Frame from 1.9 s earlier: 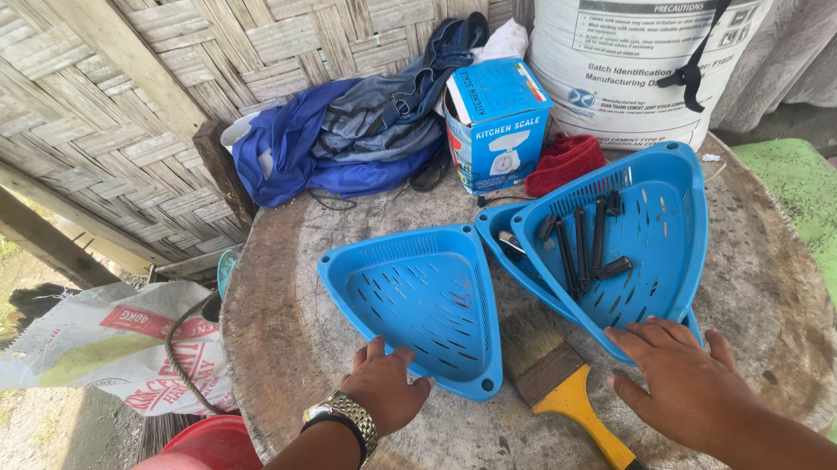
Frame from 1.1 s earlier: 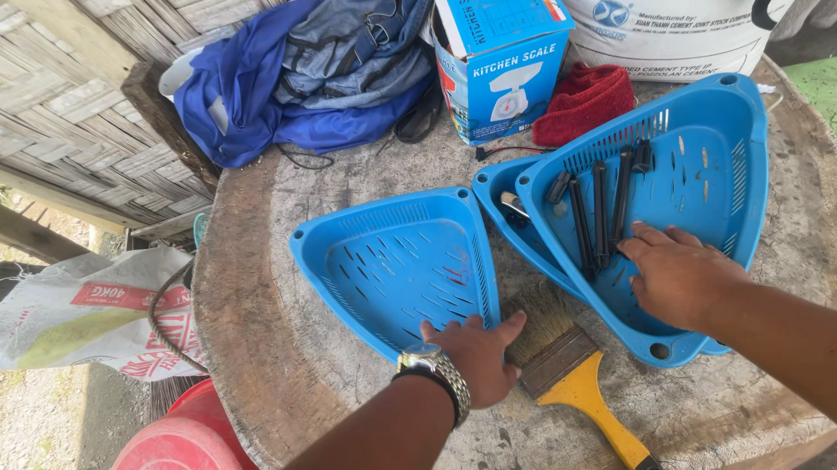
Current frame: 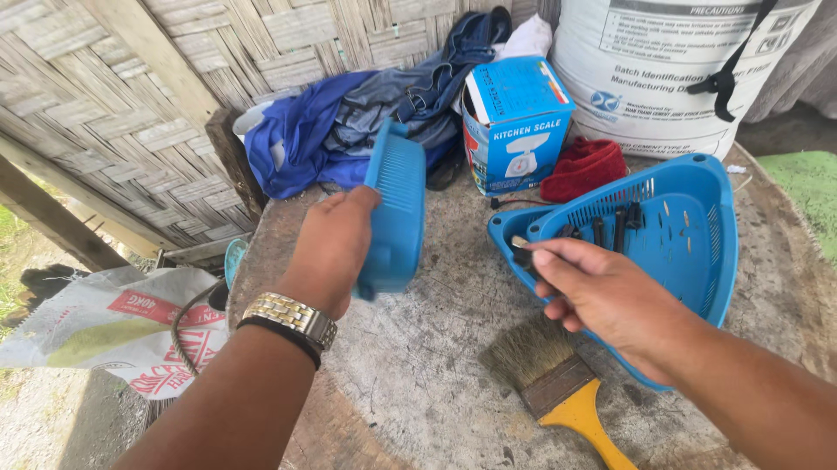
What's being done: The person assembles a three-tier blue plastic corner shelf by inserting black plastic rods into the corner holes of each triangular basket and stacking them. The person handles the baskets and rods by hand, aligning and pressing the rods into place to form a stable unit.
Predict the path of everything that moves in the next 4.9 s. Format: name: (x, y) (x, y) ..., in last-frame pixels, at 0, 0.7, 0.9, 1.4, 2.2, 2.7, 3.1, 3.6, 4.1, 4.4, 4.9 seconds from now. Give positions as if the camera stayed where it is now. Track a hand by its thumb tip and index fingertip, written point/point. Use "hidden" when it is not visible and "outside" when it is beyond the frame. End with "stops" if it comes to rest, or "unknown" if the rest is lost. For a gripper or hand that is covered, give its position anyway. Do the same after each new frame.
blue triangular basket: (392, 209) (444, 263) (459, 275) (476, 282) (445, 300) (491, 337) (514, 375) (508, 372) (434, 324) (451, 322) (451, 328)
short black plastic peg: (526, 260) (455, 265) (460, 271) (476, 270) (405, 293) (527, 391) outside outside hidden hidden hidden
left hand: (374, 190)/(383, 207) (397, 177)/(424, 194) (401, 176)/(429, 196) (422, 173)/(445, 197) (388, 149)/(407, 201) (428, 80)/(431, 181) (400, 116)/(441, 210) (390, 119)/(434, 207) (199, 176)/(300, 209) (379, 226)/(368, 265) (480, 213)/(449, 231)
right hand: (539, 257)/(526, 263) (471, 282)/(467, 233) (473, 287)/(473, 236) (493, 274)/(480, 224) (439, 395)/(430, 206) (429, 259)/(484, 197) (406, 327)/(463, 245) (401, 347)/(442, 232) (545, 371)/(561, 255) (506, 364)/(504, 231) (573, 302)/(602, 253)

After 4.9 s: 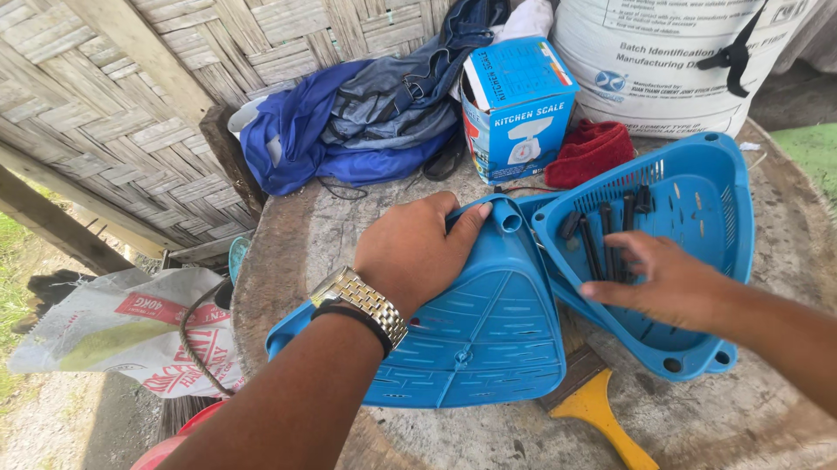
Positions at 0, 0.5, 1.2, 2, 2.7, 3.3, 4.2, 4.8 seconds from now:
blue triangular basket: (460, 326) (477, 301) (500, 308) (516, 357) (508, 375) (514, 369) (542, 372) (477, 323)
short black plastic peg: (643, 200) (636, 210) (622, 226) (576, 280) (535, 314) (543, 291) hidden hidden
left hand: (484, 210)/(453, 229) (500, 186)/(483, 198) (507, 200)/(491, 217) (519, 245)/(519, 237) (505, 253)/(513, 237) (513, 235)/(518, 222) (515, 206)/(469, 258) (382, 198)/(368, 231)
right hand: (584, 294)/(613, 240) (627, 232)/(637, 196) (641, 249)/(665, 245) (572, 295)/(580, 273) (541, 346)/(535, 248) (528, 299)/(528, 240) (487, 341)/(548, 251) (563, 310)/(578, 227)

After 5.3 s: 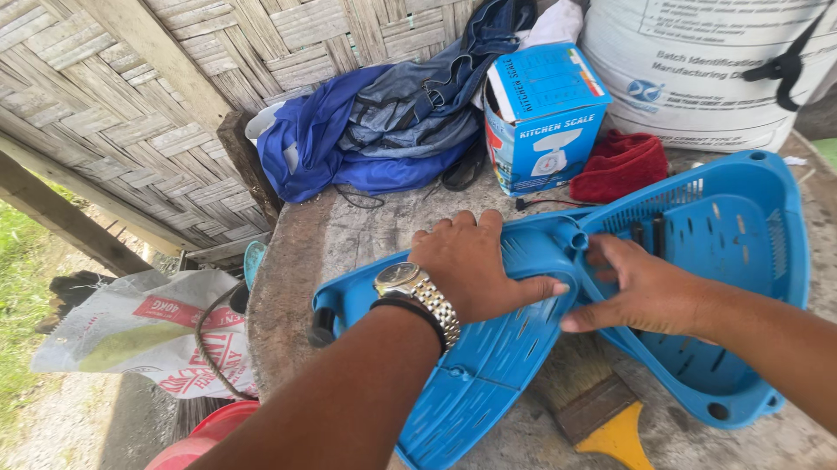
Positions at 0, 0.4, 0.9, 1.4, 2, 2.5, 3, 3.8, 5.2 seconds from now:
blue triangular basket: (477, 346) (484, 315) (486, 324) (475, 332) (514, 388) (519, 395) (528, 411) (533, 421) (531, 414)
short black plastic peg: (322, 326) (337, 304) (341, 305) (312, 322) hidden hidden hidden hidden hidden
short black plastic peg: hidden (602, 237) (602, 237) (608, 250) (615, 258) (600, 262) (598, 256) (578, 267) hidden
left hand: (562, 297)/(490, 228) (561, 273)/(491, 222) (564, 277)/(497, 227) (555, 292)/(491, 222) (539, 341)/(485, 262) (570, 340)/(522, 209) (589, 367)/(557, 231) (670, 411)/(570, 241) (603, 251)/(572, 263)
right hand: (566, 323)/(581, 241) (576, 256)/(581, 248) (581, 264)/(581, 272) (603, 262)/(618, 256) (610, 277)/(610, 251) (611, 294)/(599, 259) (591, 279)/(614, 239) (567, 307)/(567, 225) (583, 221)/(548, 216)

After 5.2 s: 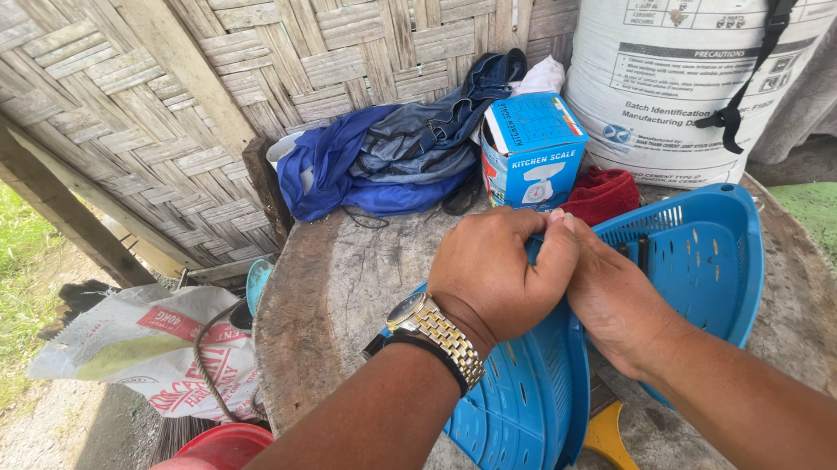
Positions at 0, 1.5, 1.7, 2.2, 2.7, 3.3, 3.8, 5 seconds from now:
blue triangular basket: (517, 372) (460, 345) (467, 335) (485, 343) (485, 300) stops
blue triangular basket: (687, 268) (687, 268) (687, 268) (687, 268) (680, 278) (670, 279) (676, 280) (690, 276)
yellow-handled paintbrush: (605, 428) (594, 399) (605, 397) (734, 463) outside (814, 384) (751, 373) (751, 373)
left hand: (567, 230)/(548, 248) (414, 415)/(393, 400) (445, 416)/(438, 418) (544, 439)/outside (631, 354)/(617, 370) (630, 362)/(622, 371) (634, 362)/(622, 371) (645, 338)/(637, 290)
right hand: (555, 217)/(530, 220) outside/(612, 448) outside/(630, 454) outside outside outside (747, 378)/(750, 365) (657, 355)/(662, 330)

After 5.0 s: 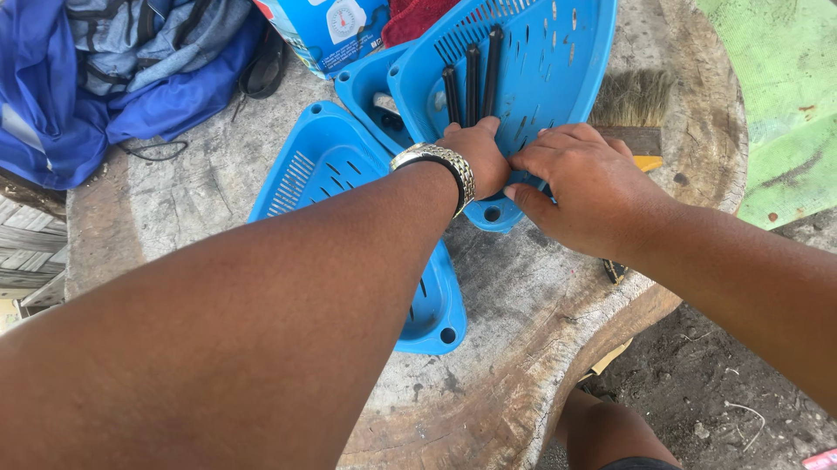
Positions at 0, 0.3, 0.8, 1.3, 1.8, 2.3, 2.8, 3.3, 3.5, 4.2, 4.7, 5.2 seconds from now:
blue triangular basket: (333, 183) (333, 183) (333, 183) (333, 183) (333, 183) (333, 183) (333, 183) (333, 183) (333, 183) (333, 183) (356, 234) (362, 233)
blue triangular basket: (517, 85) (522, 102) (507, 105) (494, 99) (493, 113) stops
long black plastic rod: (452, 98) (450, 111) (473, 111) (457, 122) (382, 195) (369, 242) (363, 246) (389, 253) (393, 245) (330, 291) (245, 281) (238, 312)
left hand: (508, 176)/(492, 118) (506, 172)/(493, 120) (481, 173)/(476, 132) (473, 161)/(446, 126) (415, 232)/(399, 218) (295, 217)/(273, 190) (269, 217)/(268, 206) (283, 237)/(274, 210) (290, 243)/(294, 210) (289, 270)/(267, 248) (240, 312)/(242, 291) (215, 343)/(231, 321)
right hand: (515, 197)/(518, 162) (522, 217)/(531, 211) (509, 242)/(523, 227) (500, 257)/(517, 215) (443, 245)/(437, 236) (423, 300)/(437, 307) (420, 294)/(424, 300) (431, 316)/(441, 280) (439, 310)/(455, 278) (358, 374)/(351, 317) (349, 390)/(360, 329) (386, 382)/(394, 338)

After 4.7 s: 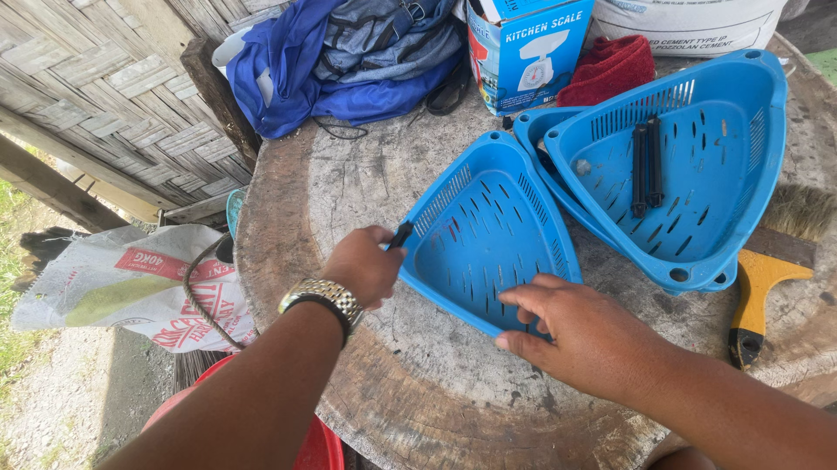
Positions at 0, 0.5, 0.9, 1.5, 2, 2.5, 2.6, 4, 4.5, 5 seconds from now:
blue triangular basket: (490, 235) (488, 237) (489, 235) (489, 239) (491, 238) (489, 241) (494, 241) (468, 221) (479, 215) (477, 215)
long black plastic rod: (398, 238) (377, 263) (390, 251) (374, 235) (374, 231) (381, 244) (386, 245) (369, 258) (338, 225) (350, 234)
long black plastic rod: (640, 170) (640, 170) (640, 170) (640, 170) (640, 170) (640, 170) (640, 170) (640, 170) (648, 172) (651, 196)
left hand: (400, 256)/(396, 244) (364, 276)/(373, 267) (371, 255)/(365, 253) (360, 145)/(379, 218) (377, 144)/(381, 216) (381, 174)/(380, 214) (385, 175)/(379, 211) (374, 226)/(359, 238) (434, 222)/(413, 221) (450, 250)/(429, 261)
right hand: (494, 346)/(501, 305) (512, 358)/(516, 328) (508, 354)/(512, 324) (506, 359)/(510, 331) (511, 357)/(518, 331) (545, 374)/(534, 342) (539, 373)/(527, 340) (606, 222)/(605, 207) (635, 247)/(639, 221) (654, 260)/(668, 256)

